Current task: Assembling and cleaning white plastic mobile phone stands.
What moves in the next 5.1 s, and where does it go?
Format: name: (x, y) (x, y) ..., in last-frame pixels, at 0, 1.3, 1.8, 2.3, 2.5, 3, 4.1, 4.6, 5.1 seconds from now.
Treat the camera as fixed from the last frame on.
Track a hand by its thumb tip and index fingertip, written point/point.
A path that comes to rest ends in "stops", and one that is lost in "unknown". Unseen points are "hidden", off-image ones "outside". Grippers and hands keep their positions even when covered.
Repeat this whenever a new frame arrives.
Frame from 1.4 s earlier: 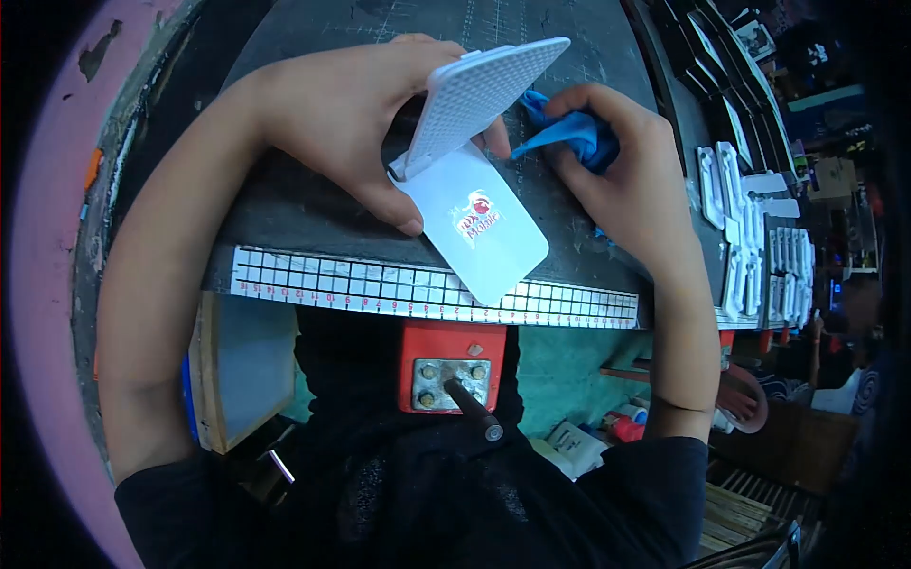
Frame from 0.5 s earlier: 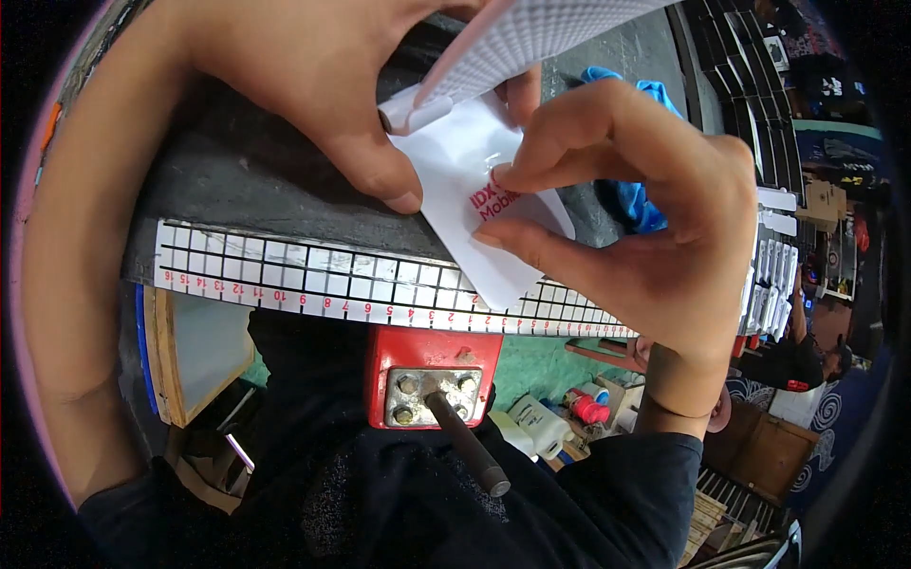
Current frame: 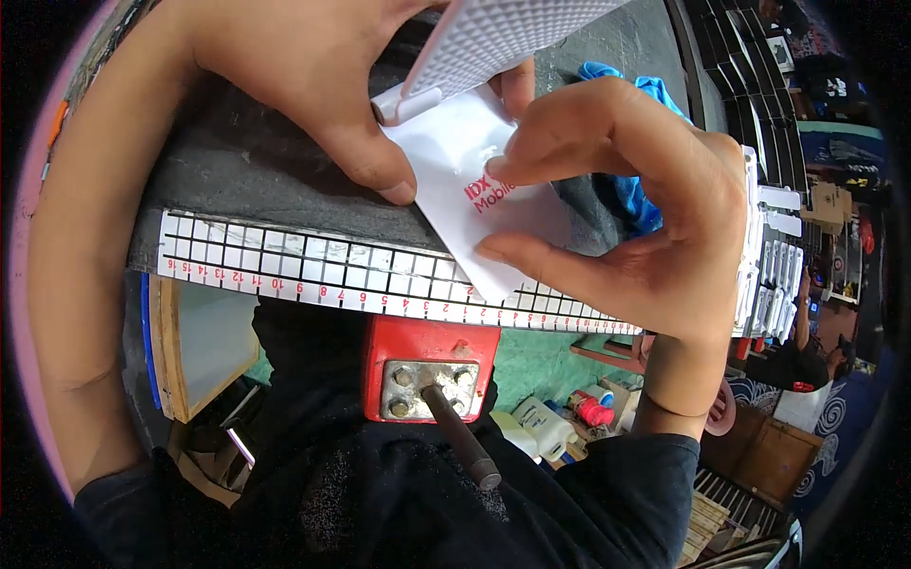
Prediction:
white plastic phone stand: (463, 121) (453, 127) (450, 124) (467, 114) (472, 117) (460, 101) stops
blue cloth: (638, 164) (638, 164) (638, 164) (638, 164) (638, 164) (608, 161) (542, 221) (540, 213) (539, 203)
left hand: (380, 204)/(523, 116) (394, 235)/(490, 116) (393, 236)/(488, 127) (386, 220)/(513, 119) (375, 182)/(496, 97) (382, 175)/(489, 94) (406, 209)/(504, 97) (408, 204)/(502, 97) (414, 202)/(498, 94)
right hand: (513, 206)/(537, 167) (503, 211)/(512, 188) (498, 207)/(509, 182) (516, 240)/(506, 209) (564, 252)/(556, 192) (581, 179)/(589, 111) (547, 188)/(578, 174) (535, 178)/(576, 164) (529, 184)/(564, 165)

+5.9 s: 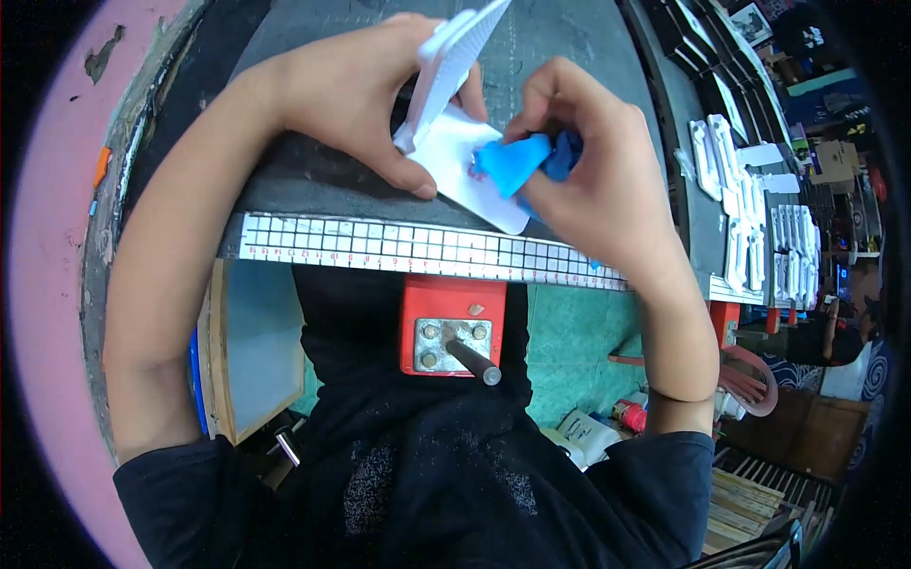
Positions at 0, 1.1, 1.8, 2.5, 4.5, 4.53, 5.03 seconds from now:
white plastic phone stand: (447, 128) (445, 127) (444, 121) (446, 120) (431, 145) stops
blue cloth: (524, 161) (514, 175) (512, 175) (514, 184) hidden hidden (606, 95)
left hand: (406, 186)/(466, 112) (404, 185)/(467, 104) (403, 176)/(465, 101) (402, 182)/(465, 106) (362, 199)/(467, 75) (362, 201)/(469, 76) (353, 195)/(463, 68)
right hand: (517, 152)/(537, 123) (506, 174)/(513, 149) (515, 185)/(508, 158) (522, 176)/(518, 151) (476, 191)/(467, 154) (478, 187)/(481, 162) (463, 188)/(472, 165)

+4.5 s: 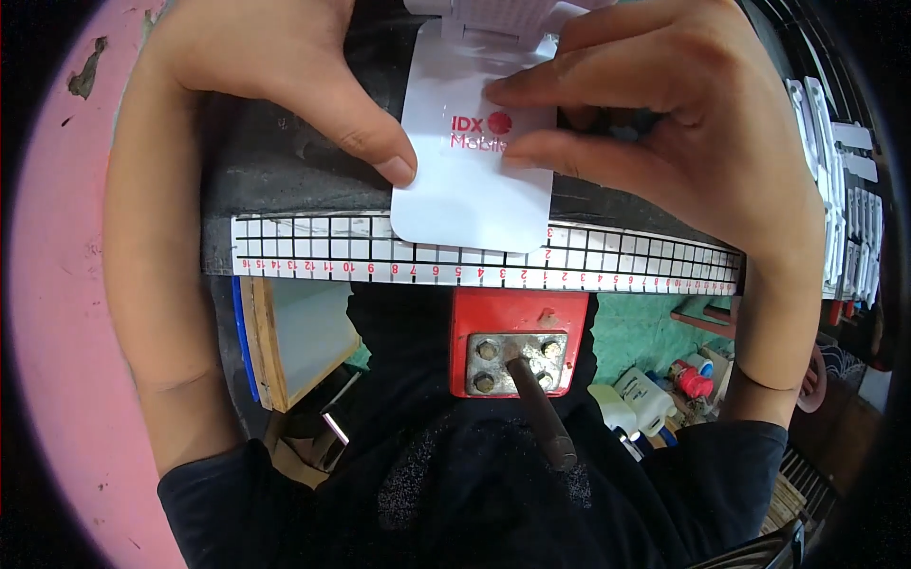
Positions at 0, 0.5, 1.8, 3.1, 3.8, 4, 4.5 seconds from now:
left hand: (384, 177)/outside (372, 169)/outside (400, 171)/outside (389, 173)/outside (394, 172)/outside (389, 170)/(508, 1) (403, 173)/outside
right hand: (553, 151)/(555, 113) (533, 160)/(546, 121) (533, 154)/(529, 125) (517, 143)/(518, 119) (530, 152)/(527, 131) (522, 146)/(523, 124) (529, 174)/(508, 130)

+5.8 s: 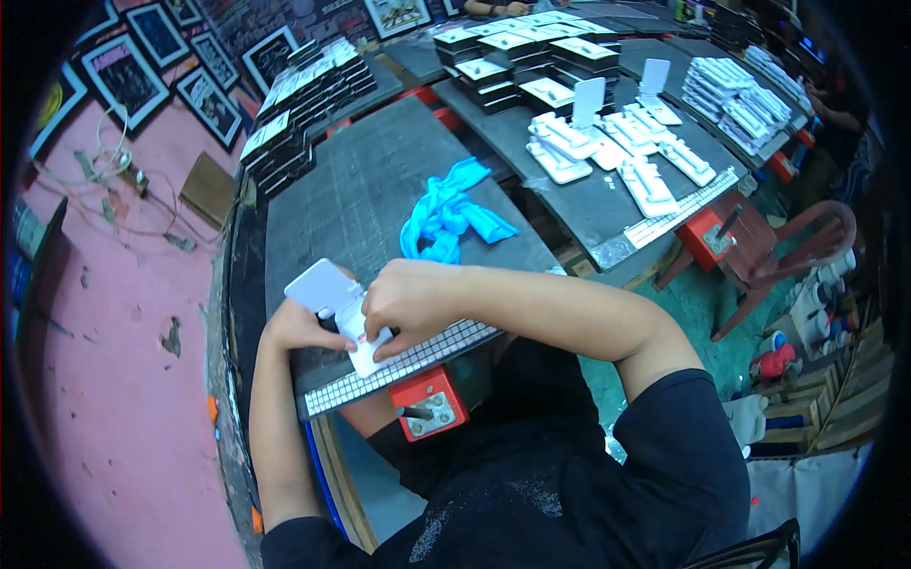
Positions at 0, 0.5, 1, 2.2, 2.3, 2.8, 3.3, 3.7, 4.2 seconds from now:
white plastic phone stand: (346, 313) (337, 310) (337, 307) (372, 307) (374, 313) (390, 311) (394, 302) (395, 298) (399, 297)
blue cloth: (448, 213) (448, 213) (448, 213) (448, 213) (448, 213) (438, 233) (430, 254) (436, 254) (428, 256)
left hand: (351, 352)/(352, 291) (340, 342)/(336, 269) (391, 412)/(353, 345) (382, 371)/(381, 330) (383, 373)/(383, 332) (393, 376)/(390, 342) (392, 361)/(390, 344) (395, 367)/(395, 338) (399, 393)/(398, 349)
right hand: (385, 359)/(377, 337) (378, 365)/(370, 338) (374, 358)/(372, 334) (412, 318)/(408, 297) (418, 305)/(405, 277) (439, 254)/(412, 244) (410, 328)/(388, 312) (421, 318)/(393, 311) (423, 327)/(387, 320)

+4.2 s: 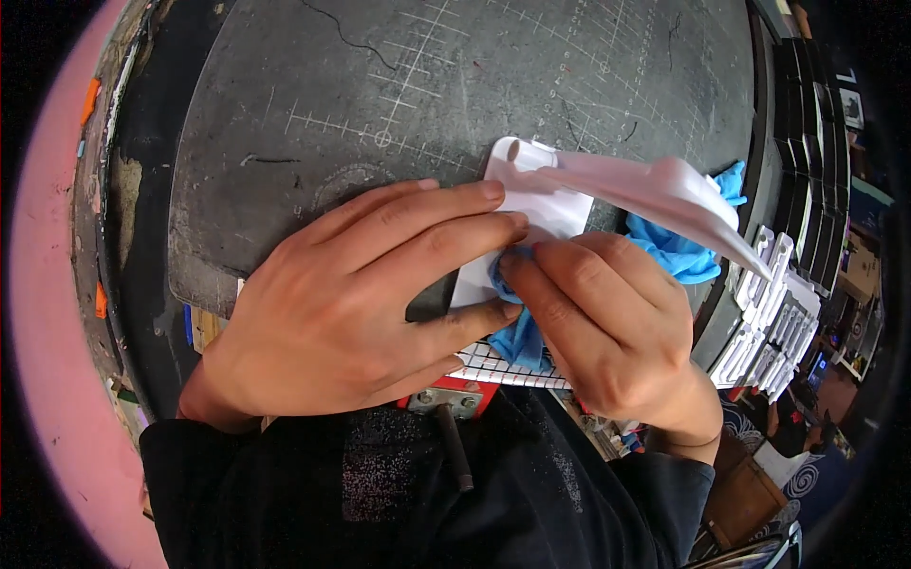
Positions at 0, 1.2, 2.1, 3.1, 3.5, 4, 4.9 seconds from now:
left hand: (428, 358)/(489, 314) (430, 372)/(489, 316) (428, 380)/(498, 326) (418, 376)/(493, 322) (420, 377)/(494, 323) (432, 378)/(498, 320) (422, 382)/(484, 324)
right hand: (553, 325)/(525, 272) (551, 325)/(535, 263) (563, 325)/(540, 250) (547, 321)/(545, 271) (554, 306)/(546, 266) (561, 297)/(546, 267) (556, 334)/(536, 277)

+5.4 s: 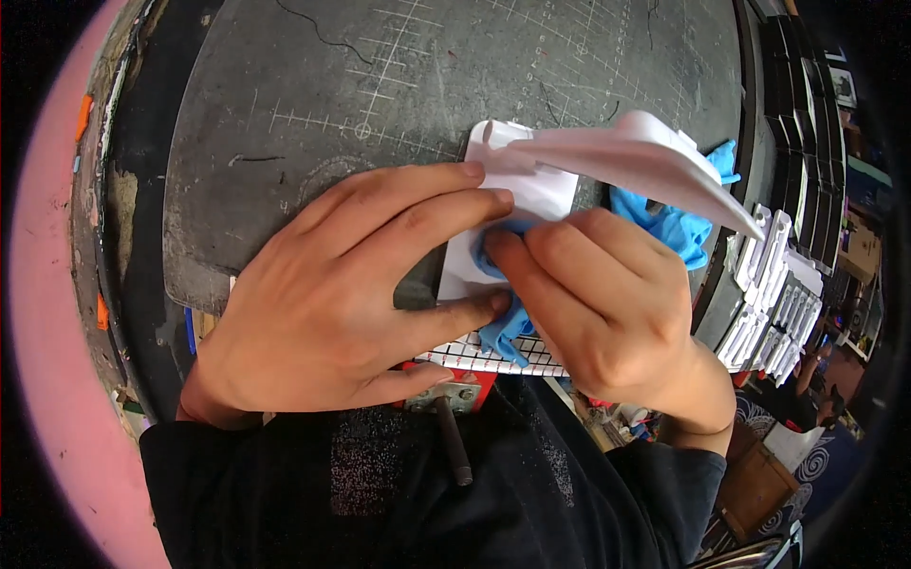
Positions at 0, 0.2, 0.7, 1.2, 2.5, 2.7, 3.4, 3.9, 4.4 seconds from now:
white plastic phone stand: (548, 192) (546, 187) (529, 170) (511, 176) (540, 189) (543, 198) (549, 214) (544, 214) (562, 230)
blue cloth: (655, 228) (657, 223) (669, 231) (698, 233) (710, 221) stops
left hand: (415, 372)/(462, 314) (418, 370)/(461, 311) (426, 359)/(463, 294) (409, 293)/(439, 164) (480, 313)/(485, 196) (474, 331)/(483, 206) (418, 259)/(447, 136) (424, 211)/(548, 150) (412, 231)/(529, 151)
right hand: (543, 312)/(514, 250) (538, 298)/(513, 245) (538, 252)/(528, 224) (696, 207)/(710, 185) (543, 279)/(556, 238) (532, 301)/(553, 234) (563, 275)/(577, 216) (565, 275)/(566, 195) (568, 259)/(572, 211)

